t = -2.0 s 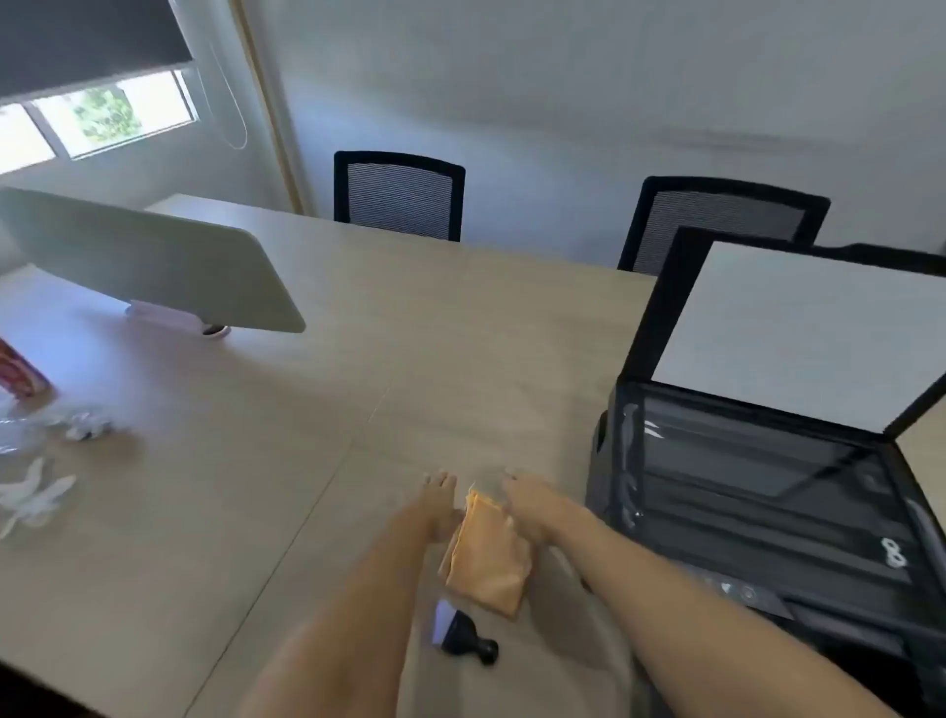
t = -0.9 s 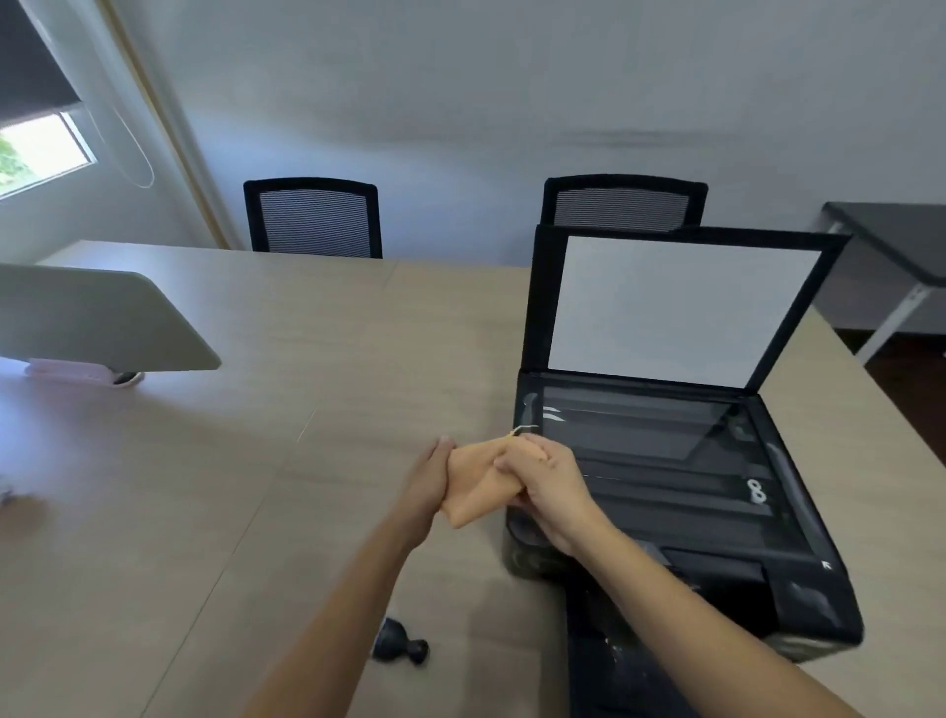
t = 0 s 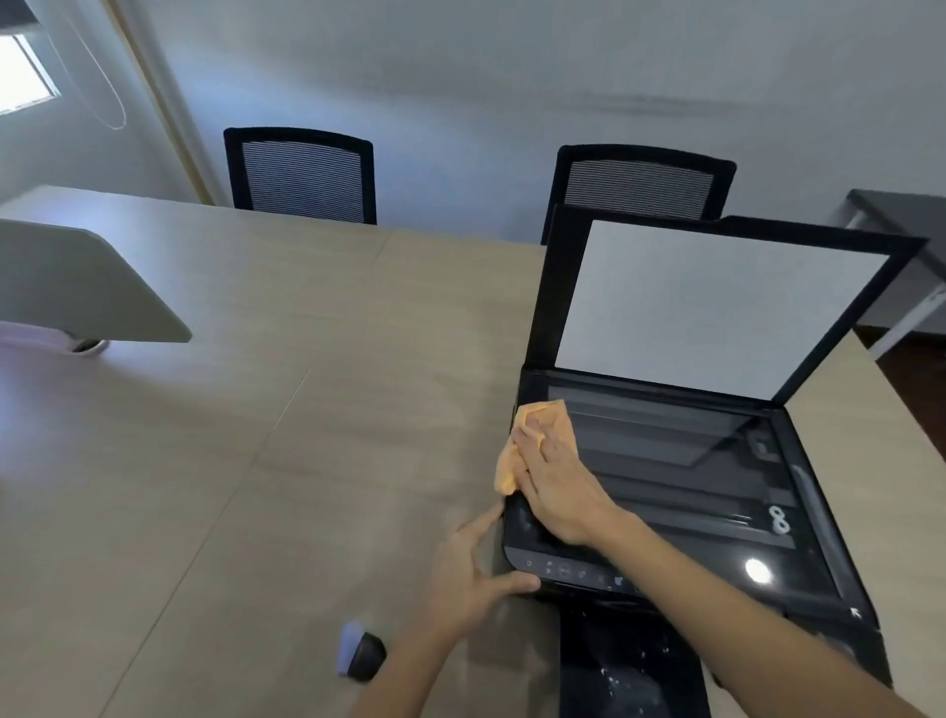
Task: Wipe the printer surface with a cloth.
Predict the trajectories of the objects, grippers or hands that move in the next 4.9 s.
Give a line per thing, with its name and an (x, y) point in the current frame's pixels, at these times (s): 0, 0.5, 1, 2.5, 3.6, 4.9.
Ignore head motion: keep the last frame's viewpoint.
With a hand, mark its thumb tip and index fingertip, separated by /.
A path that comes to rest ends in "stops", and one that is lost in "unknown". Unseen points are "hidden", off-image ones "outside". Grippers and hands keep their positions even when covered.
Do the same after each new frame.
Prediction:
orange cloth: (535, 441) (533, 448) (530, 468) (710, 574) (854, 597) (791, 452)
left hand: (542, 580)/(506, 496) (542, 583)/(514, 502) (540, 591)/(504, 501) (529, 585)/(501, 506) (593, 593)/(505, 477) (588, 588)/(505, 471)
right hand: (518, 464)/(520, 428) (511, 473)/(512, 444) (531, 488)/(505, 462) (685, 598)/(657, 560) (845, 635)/(816, 572) (785, 443)/(773, 426)

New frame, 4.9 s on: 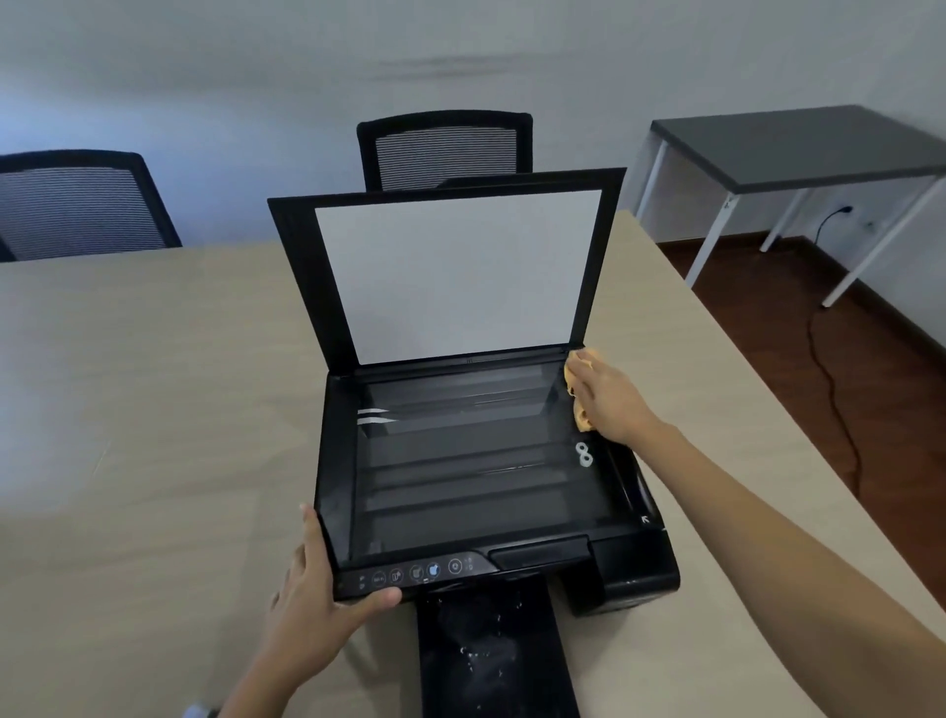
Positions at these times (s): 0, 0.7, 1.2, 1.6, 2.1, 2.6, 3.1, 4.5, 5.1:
orange cloth: (582, 388) (588, 397) (585, 388) (655, 538) (605, 539) (367, 564) outside (474, 551) (344, 579)
left hand: (401, 590)/(296, 498) (401, 591)/(295, 496) (402, 591)/(294, 499) (398, 592)/(303, 495) (391, 591)/(318, 493) (251, 522)/(317, 508) (214, 675)/(306, 639) (425, 586)/(401, 597) (303, 583)/(332, 559)
right hand: (579, 380)/(571, 366) (597, 401)/(581, 380) (593, 388)/(578, 367) (667, 581)/(634, 520) (554, 558)/(553, 509) (342, 603)/(303, 559) (273, 688)/(221, 712) (605, 484)/(607, 438) (602, 487)/(612, 437)

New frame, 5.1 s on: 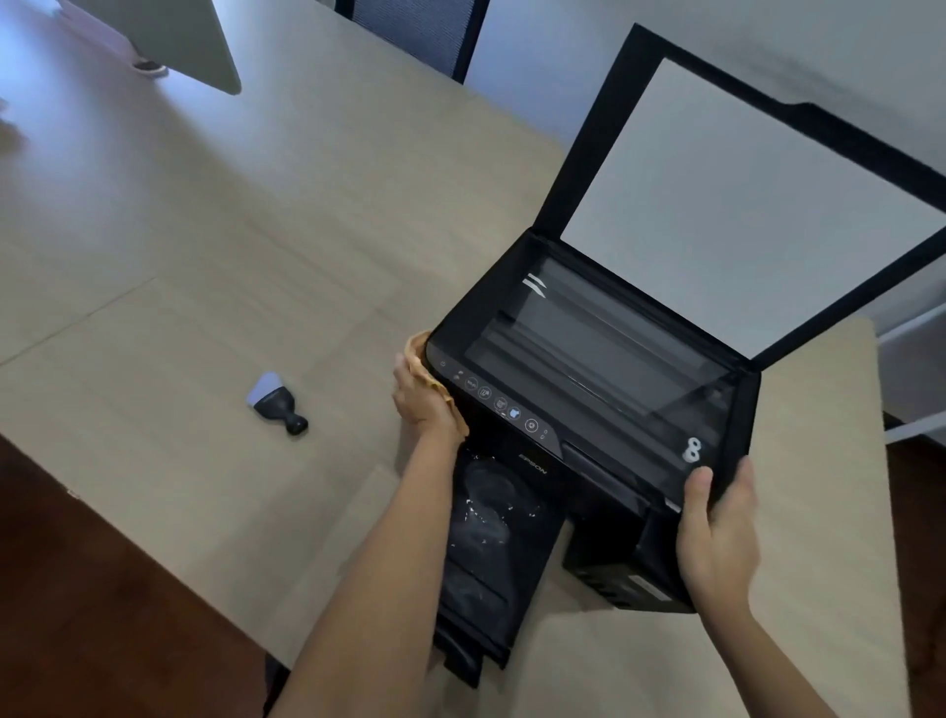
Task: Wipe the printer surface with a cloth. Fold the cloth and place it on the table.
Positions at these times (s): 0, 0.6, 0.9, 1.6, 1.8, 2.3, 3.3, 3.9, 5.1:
orange cloth: (430, 379) (594, 479) (635, 539) (636, 580) (615, 574) (645, 537) (611, 484) (632, 495) (277, 304)
left hand: (408, 351)/(429, 361) (609, 463)/(535, 478) (651, 554)/(617, 521) (624, 535)/(582, 522) (592, 534)/(570, 540) (684, 572)/(680, 507) (655, 514)/(652, 476) (677, 544)/(680, 515) (272, 275)/(262, 261)
right hand: (709, 473)/(742, 453) (700, 471)/(744, 455) (703, 472)/(746, 456) (708, 474)/(744, 460) (708, 476)/(742, 460) (723, 479)/(745, 465) (745, 484)/(751, 469) (772, 495)/(761, 481) (320, 220)/(324, 224)

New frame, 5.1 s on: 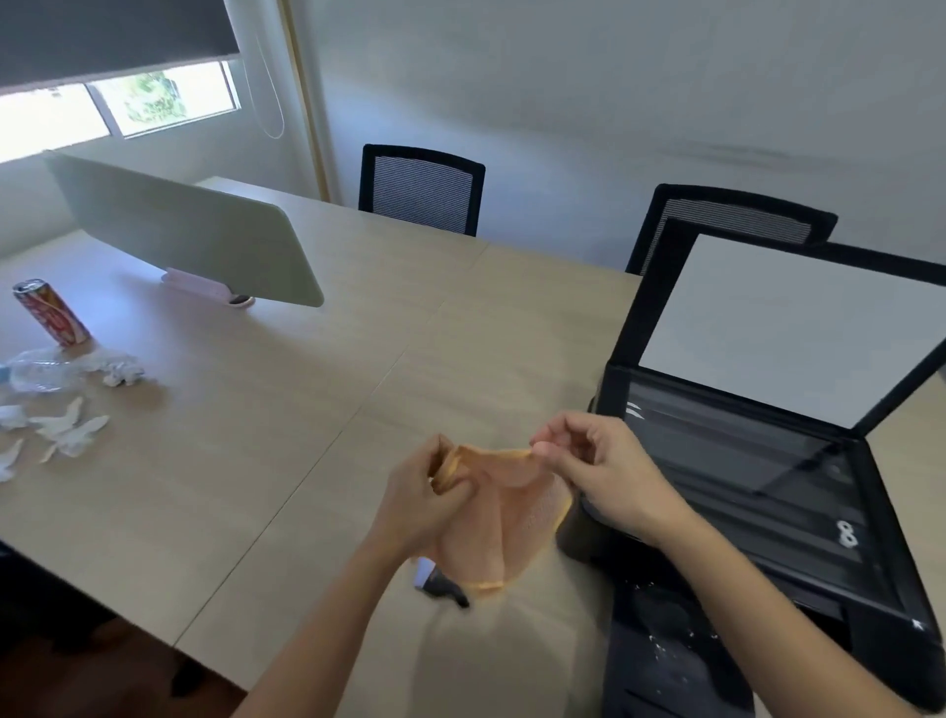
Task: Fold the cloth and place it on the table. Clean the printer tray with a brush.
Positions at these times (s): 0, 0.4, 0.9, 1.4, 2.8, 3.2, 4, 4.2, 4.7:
orange cloth: (495, 515) (479, 448) (450, 440) (446, 481) (422, 495) (481, 512) stops
small black brush with pale bristles: (439, 583) (439, 583) (439, 583) (439, 583) (439, 583) (439, 583) (453, 588) (529, 639) outside
left hand: (466, 484)/(456, 475) (410, 431)/(422, 420) (384, 360)/(390, 363) (370, 488)/(381, 477) (394, 501)/(415, 467) (439, 518)/(476, 478) (439, 518)/(448, 500) (455, 529)/(458, 535) (601, 698)/(608, 702)
right hand: (528, 447)/(530, 449) (546, 417)/(545, 414) (554, 384)/(558, 388) (519, 480)/(517, 493) (457, 526)/(441, 515) (517, 552)/(502, 508) (475, 602)/(477, 590) (539, 627)/(544, 636) outside

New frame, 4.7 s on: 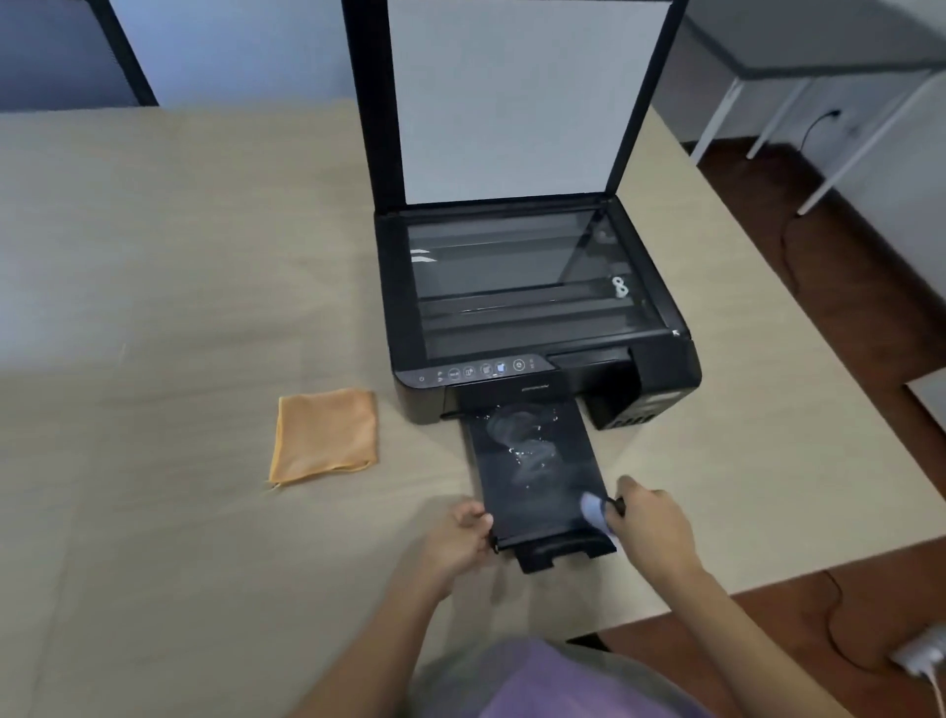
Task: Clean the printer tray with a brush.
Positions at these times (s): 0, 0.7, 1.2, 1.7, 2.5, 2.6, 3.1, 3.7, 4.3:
small black brush with pale bristles: (606, 511) (538, 529) (578, 477) (599, 450) (529, 409) (488, 417) (490, 476) (513, 422) (567, 408)
right hand: (612, 506)/(630, 510) (540, 524)/(551, 521) (584, 476)/(596, 476) (608, 445)/(616, 440) (541, 419)/(540, 401) (500, 426)/(495, 408) (496, 473)/(495, 480) (523, 425)/(520, 420) (575, 414)/(576, 410)

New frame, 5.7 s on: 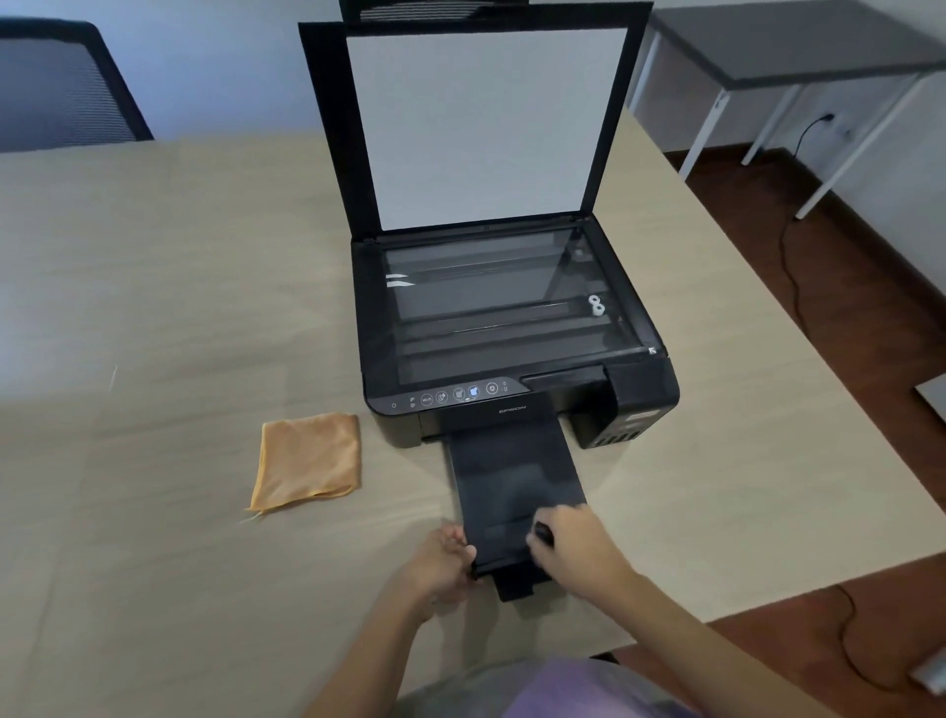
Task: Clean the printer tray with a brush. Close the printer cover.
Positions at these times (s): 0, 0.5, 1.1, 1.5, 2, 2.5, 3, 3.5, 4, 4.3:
small black brush with pale bristles: (541, 534) (517, 551) (454, 476) (558, 427) (576, 517) (528, 562) (483, 516) (318, 569) (296, 578) hidden
left hand: (468, 552)/(467, 550) (470, 555)/(472, 553) (470, 553)/(469, 552) (468, 556)/(470, 554) (467, 555)/(468, 553) (468, 555)/(469, 553) (443, 519)/(461, 528) (318, 571)/(307, 570) (257, 503)/(229, 495) (234, 171)/(257, 189)
right hand: (532, 531)/(542, 545) (520, 543)/(522, 547) (456, 476)/(455, 471) (563, 439)/(561, 428) (580, 509)/(587, 515) (537, 561)/(539, 565) (490, 500)/(500, 509) (356, 553)/(345, 548) (362, 505)/(380, 504) (665, 47)/(638, 84)

